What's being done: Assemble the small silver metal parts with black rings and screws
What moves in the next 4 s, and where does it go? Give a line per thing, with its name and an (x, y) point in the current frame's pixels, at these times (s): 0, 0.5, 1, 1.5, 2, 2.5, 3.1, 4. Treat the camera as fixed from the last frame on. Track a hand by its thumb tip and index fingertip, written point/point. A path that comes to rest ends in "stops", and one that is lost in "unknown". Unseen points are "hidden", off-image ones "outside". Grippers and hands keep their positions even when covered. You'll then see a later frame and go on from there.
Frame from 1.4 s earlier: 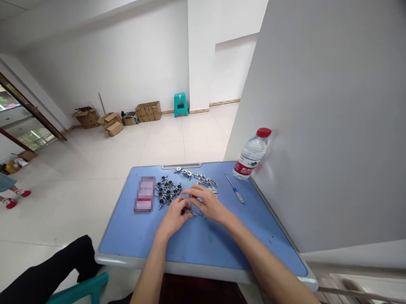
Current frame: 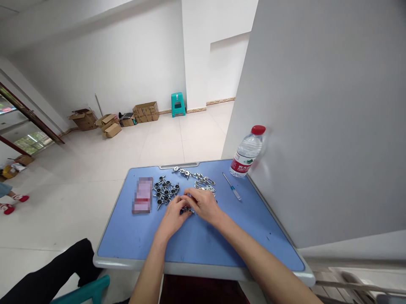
right hand: (185, 194)/(184, 197) (187, 194)/(183, 197) (188, 194)/(184, 196) (187, 192)/(181, 190) (190, 195)/(182, 195) (187, 196)/(177, 191) (188, 198)/(185, 200) (191, 195)/(179, 195)

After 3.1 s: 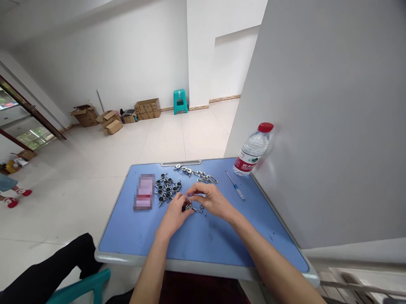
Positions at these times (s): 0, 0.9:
right hand: (190, 196)/(188, 198) (193, 193)/(181, 192)

